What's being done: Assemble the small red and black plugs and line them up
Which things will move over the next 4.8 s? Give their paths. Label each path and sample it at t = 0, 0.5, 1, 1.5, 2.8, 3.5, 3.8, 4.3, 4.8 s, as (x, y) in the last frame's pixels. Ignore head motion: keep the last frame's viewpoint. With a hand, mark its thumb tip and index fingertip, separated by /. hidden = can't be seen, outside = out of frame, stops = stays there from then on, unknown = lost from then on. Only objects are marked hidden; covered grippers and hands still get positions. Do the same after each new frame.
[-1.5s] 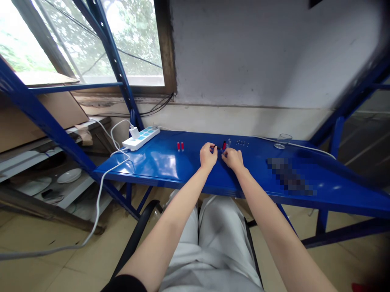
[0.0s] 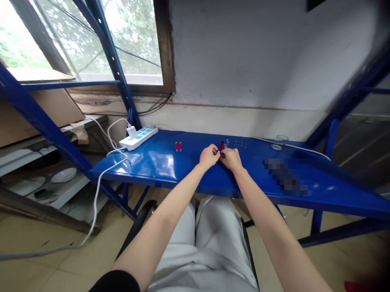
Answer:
black plug sleeve: (218, 151) (198, 140) (184, 146) stops
red plug sleeve: (222, 146) (222, 146) (222, 146) (222, 146) (222, 146) (215, 148) (212, 149) stops
metal plug pin: hidden (198, 144) (184, 151) stops
left hand: (218, 153)/(218, 151) (197, 138)/(197, 137) (184, 145)/(184, 143) (184, 144)/(184, 143) (217, 151)/(220, 141) (219, 147)/(221, 148) (210, 148)/(210, 148) (206, 150)/(207, 150) (206, 150)/(207, 149)
right hand: (220, 155)/(222, 158) (217, 152)/(217, 150) (217, 152)/(216, 153) (217, 152)/(217, 153) (230, 152)/(229, 154) (225, 150)/(227, 150) (224, 148)/(226, 150) (218, 154)/(218, 155) (218, 154)/(217, 156)

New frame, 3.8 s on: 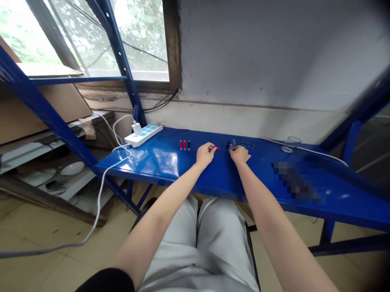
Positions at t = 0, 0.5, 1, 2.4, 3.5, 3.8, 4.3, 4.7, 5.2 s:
red plug sleeve: (218, 149) (214, 150) (215, 150) (209, 148) (196, 146) stops
black plug sleeve: (228, 145) (228, 145) (228, 145) (228, 145) (228, 145) (228, 145) (223, 145) (220, 145) (216, 146)
metal plug pin: hidden (220, 151) (220, 151) hidden (196, 150) stops
left hand: (216, 148)/(215, 148) (211, 150)/(212, 150) (211, 150)/(212, 149) (172, 138)/(173, 134) (165, 145)/(165, 141) (176, 145)/(177, 141) (228, 149)/(232, 139) (226, 146)/(230, 142) (217, 146)/(218, 144)
right hand: (230, 149)/(232, 150) (224, 154)/(223, 156) (223, 154)/(223, 156) (206, 152)/(206, 152) (194, 152)/(197, 150) (211, 151)/(210, 152) (233, 153)/(233, 151) (229, 148)/(231, 148) (230, 146)/(230, 147)

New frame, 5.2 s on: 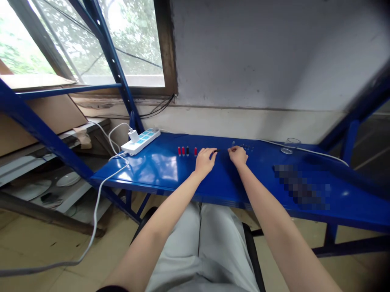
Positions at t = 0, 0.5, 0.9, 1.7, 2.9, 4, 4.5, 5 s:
black plug sleeve: (215, 152) (212, 152) (214, 155) (214, 157) (201, 151) stops
metal plug pin: hidden (217, 153) (218, 154) hidden (201, 156) hidden hidden hidden
left hand: (216, 152)/(218, 150) (207, 155)/(209, 152) (209, 155)/(211, 152) (212, 159)/(214, 156) (191, 149)/(197, 152) (204, 154)/(206, 161) (204, 154)/(206, 161) (199, 152)/(202, 158)
right hand: (229, 150)/(229, 151) (220, 157)/(218, 156) (223, 156)/(218, 154) (217, 159)/(214, 152) (201, 159)/(203, 157) (217, 159)/(214, 161) stops

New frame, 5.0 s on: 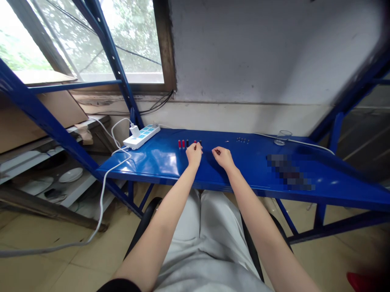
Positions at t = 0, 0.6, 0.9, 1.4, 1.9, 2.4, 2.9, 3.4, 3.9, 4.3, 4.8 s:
black plug sleeve: (200, 143) (201, 145) (202, 143) (209, 145) (212, 145) (209, 146) (209, 146) (206, 145) (205, 145) (212, 145) (220, 142)
metal plug pin: hidden hidden hidden hidden hidden hidden hidden hidden (210, 145) (219, 147) (229, 134)
left hand: (198, 143)/(202, 149) (191, 143)/(195, 147) (194, 140)/(196, 143) (206, 146)/(206, 146) (209, 145)/(209, 146) (205, 142)/(205, 152) (206, 142)/(207, 148) (201, 141)/(203, 150) (202, 140)/(203, 149) (216, 146)/(215, 146) (223, 142)/(221, 143)
right hand: (213, 151)/(211, 153) (199, 150)/(201, 149) (202, 146)/(203, 147) (215, 146)/(212, 143) (218, 141)/(217, 151) (215, 142)/(214, 153) (214, 144)/(213, 150) (212, 145)/(210, 147) (214, 146)/(212, 145) (220, 149)/(218, 149) (232, 140)/(231, 140)

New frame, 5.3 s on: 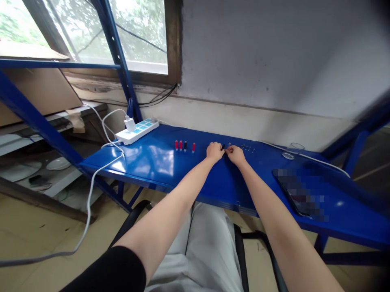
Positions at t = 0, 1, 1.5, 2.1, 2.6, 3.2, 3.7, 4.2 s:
red plug sleeve: (194, 147) (194, 147) (194, 147) (193, 147) (197, 148) (203, 155) (204, 155) (194, 152)
left hand: (223, 150)/(222, 152) (223, 151)/(220, 149) (181, 146)/(186, 146) (176, 146)/(180, 147) (196, 151)/(192, 142) (201, 154)/(202, 151) (200, 151)/(201, 155) (190, 145)/(193, 152)
right hand: (227, 151)/(226, 151) (228, 153)/(229, 152) (202, 160)/(202, 156) (192, 153)/(195, 151) (200, 150)/(199, 150) (212, 149)/(208, 158) (211, 150)/(208, 159) (204, 154)/(204, 153)

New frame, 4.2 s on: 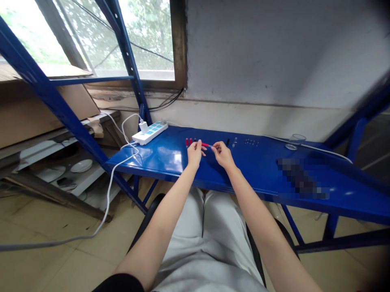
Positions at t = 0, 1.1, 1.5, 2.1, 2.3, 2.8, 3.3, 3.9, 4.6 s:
red plug sleeve: (205, 145) (206, 144) (208, 145) (223, 145) (226, 143) stops
metal plug pin: (210, 146) (221, 144) (226, 145) (232, 147) stops
left hand: (200, 139)/(203, 146) (209, 146)/(207, 146) (210, 148)/(208, 148) (225, 148)/(222, 147) (228, 146)/(226, 146) (229, 146)/(227, 146) (228, 148)/(226, 146) (188, 142)/(191, 143) (204, 142)/(200, 140)
right hand: (213, 147)/(213, 147) (221, 149)/(220, 148) (239, 152)/(239, 151) (232, 148)/(234, 150) (232, 148)/(233, 150) (232, 148)/(233, 149) (233, 148)/(234, 150) (196, 149)/(198, 148) (205, 148)/(204, 148)

